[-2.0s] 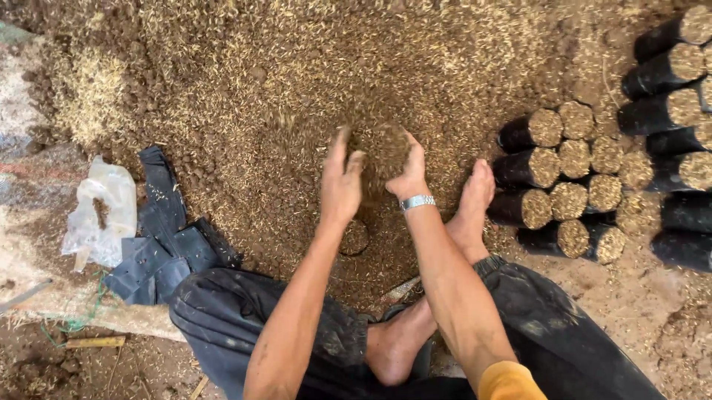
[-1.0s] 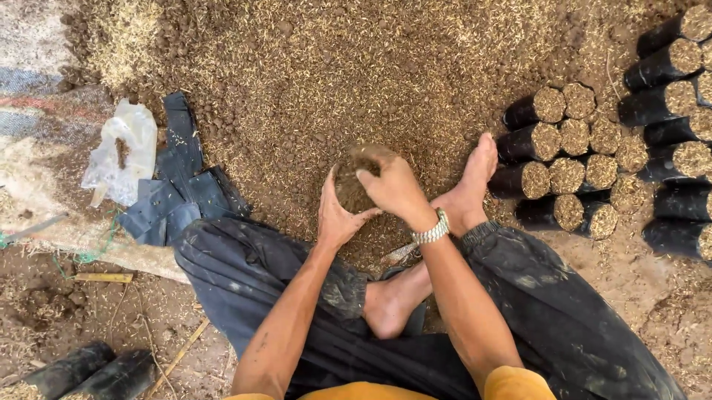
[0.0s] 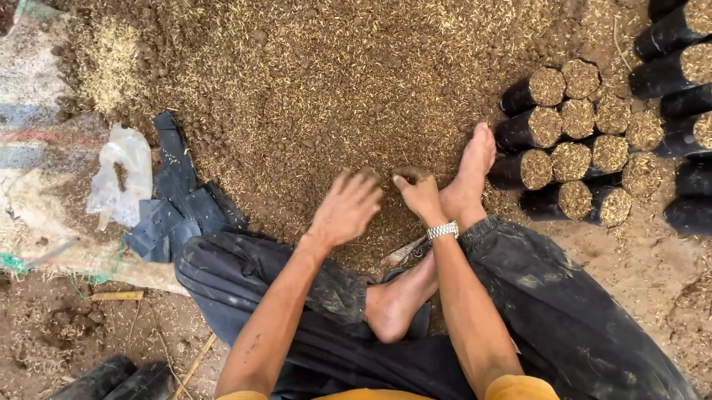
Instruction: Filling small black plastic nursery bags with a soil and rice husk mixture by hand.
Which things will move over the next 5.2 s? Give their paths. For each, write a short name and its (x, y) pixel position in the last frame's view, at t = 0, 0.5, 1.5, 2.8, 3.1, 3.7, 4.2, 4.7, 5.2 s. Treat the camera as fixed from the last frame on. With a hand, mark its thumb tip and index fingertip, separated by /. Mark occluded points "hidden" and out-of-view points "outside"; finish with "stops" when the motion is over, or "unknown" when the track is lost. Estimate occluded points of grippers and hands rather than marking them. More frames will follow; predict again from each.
black plastic nursery bag: hidden hidden (343, 194) (344, 206) (346, 216) hidden hidden hidden hidden
left hand: (378, 204)/(376, 188) (386, 203)/(375, 172) (339, 193)/(322, 205) (362, 214)/(324, 162) (375, 239)/(324, 186) (368, 198)/(365, 192) (360, 202)/(357, 183) (369, 201)/(365, 173) (368, 179)/(350, 151)
right hand: (393, 180)/(392, 173) (389, 184)/(387, 178) (353, 191)/(376, 204) (374, 145)/(361, 148) (352, 198)/(353, 166) (405, 173)/(406, 165) (396, 177)/(400, 167) (396, 173)/(399, 162) (387, 177)/(394, 167)

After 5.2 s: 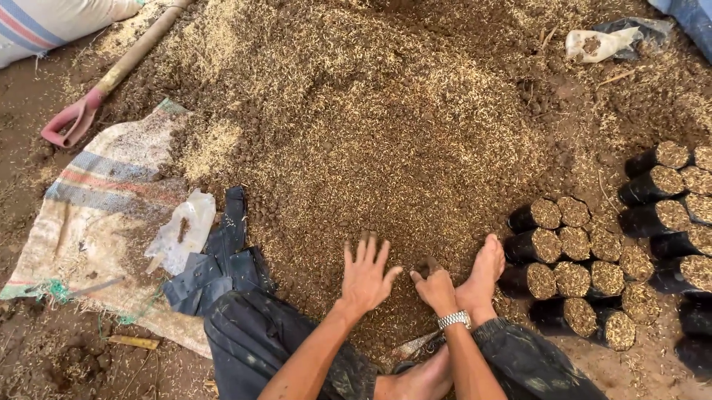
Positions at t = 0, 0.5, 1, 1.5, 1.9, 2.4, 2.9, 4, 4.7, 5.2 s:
black plastic nursery bag: hidden hidden hidden hidden (373, 276) (373, 275) (339, 282) (616, 210) (608, 216) (618, 234)
left hand: (399, 265)/(385, 243) (386, 269)/(374, 246) (386, 262)/(374, 234) (397, 239)/(380, 215) (365, 269)/(349, 277) (362, 271)/(349, 289) (330, 260)/(347, 279) (450, 272)/(449, 251) (436, 270)/(439, 261) (452, 262)/(453, 250)
right hand: (411, 274)/(418, 268) (410, 273)/(417, 267) (409, 276)/(415, 269) (404, 275)/(416, 269) (390, 263)/(401, 282) (383, 273)/(396, 290) (359, 297)/(373, 266) (595, 220)/(619, 212) (592, 236)/(614, 212) (587, 237)/(622, 231)

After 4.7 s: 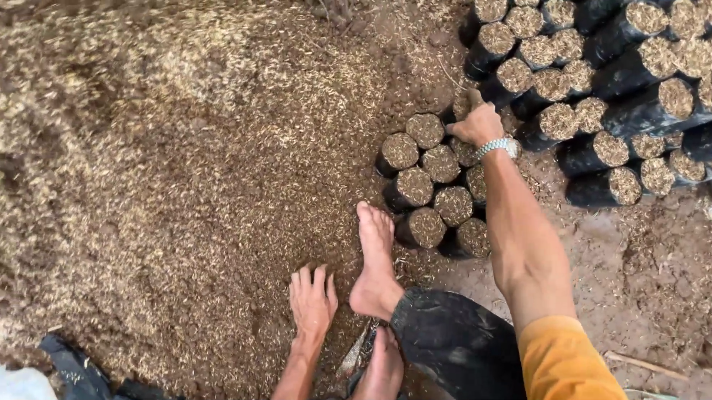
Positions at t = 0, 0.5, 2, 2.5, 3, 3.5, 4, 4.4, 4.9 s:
black plastic nursery bag: (461, 108) (480, 108) (470, 120) stops
left hand: (329, 276)/(326, 263) (340, 255)/(333, 240) (224, 310)/(219, 305) (173, 271)/(173, 248) (145, 310)/(135, 312) (133, 277)/(164, 279) (131, 280)/(114, 278) (155, 250)/(155, 254) (153, 228)/(142, 230)
right hand: (456, 135)/(466, 90) (455, 123)/(483, 96) (289, 235)/(310, 226) (243, 224)/(224, 221) (183, 200)/(205, 199) (139, 241)/(188, 219) (206, 140)/(222, 128) (178, 190)/(216, 183) (185, 200)/(189, 179)

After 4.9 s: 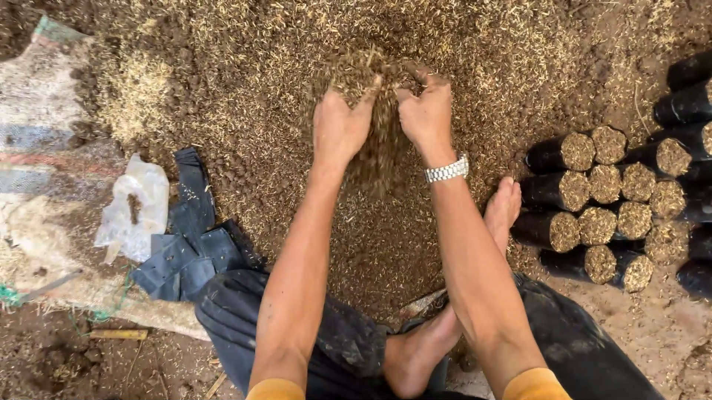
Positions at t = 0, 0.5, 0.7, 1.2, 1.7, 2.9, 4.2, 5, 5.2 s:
left hand: (365, 98)/(338, 94) (363, 236)/(337, 221) (347, 221)/(333, 201) (357, 266)/(342, 251) (341, 236)/(328, 224) (397, 192)/(388, 157) (355, 186)/(363, 134) (344, 223)/(344, 220) (335, 211)/(345, 225)
right hand: (398, 90)/(407, 74) (372, 237)/(393, 218) (385, 240)/(399, 207) (379, 265)/(388, 254) (384, 267)/(403, 266) (401, 209)/(389, 202) (451, 193)/(412, 147) (388, 246)/(405, 214) (375, 224)/(393, 196)

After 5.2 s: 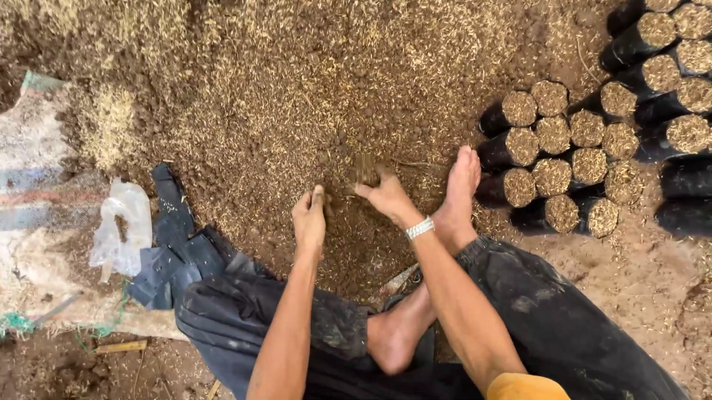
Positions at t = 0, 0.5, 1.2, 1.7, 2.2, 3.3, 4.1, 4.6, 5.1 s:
black plastic nursery bag: (245, 266) (245, 266) (263, 249) (275, 237) (320, 214) (330, 245) (337, 236) (273, 205) (311, 219)
left hand: (319, 190)/(330, 203) (330, 222)/(318, 212) (277, 227)/(262, 204) (277, 235)/(266, 225) (296, 191)/(302, 211) (337, 220)/(342, 237) (335, 243)/(333, 222) (265, 202)/(263, 203) (305, 214)/(304, 218)
right hand: (356, 195)/(372, 171) (378, 171)/(386, 178) (363, 191)/(363, 185) (342, 221)/(349, 199) (345, 220)/(344, 193) (352, 214)/(349, 231) (414, 193)/(432, 190) (396, 192)/(347, 223) (391, 169)/(373, 192)

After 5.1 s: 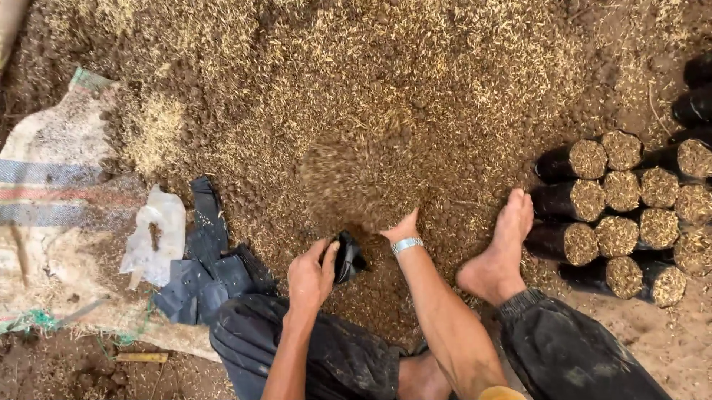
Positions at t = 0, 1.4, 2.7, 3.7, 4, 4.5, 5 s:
black plastic nursery bag: (346, 257) (370, 235) (363, 254) (366, 251) (362, 262) (374, 261) (378, 258)
left hand: (336, 244)/(332, 246) (337, 248)/(346, 226) (347, 253)/(347, 240) (344, 254)/(352, 229) (347, 251)/(350, 235) (350, 196)/(331, 190) (374, 246)/(372, 217)
right hand: (421, 190)/(397, 209) (385, 240)/(399, 211) (425, 207)/(398, 208) (375, 262)/(375, 241) (365, 247)/(365, 237) (418, 166)/(416, 172) (451, 191)/(421, 193)

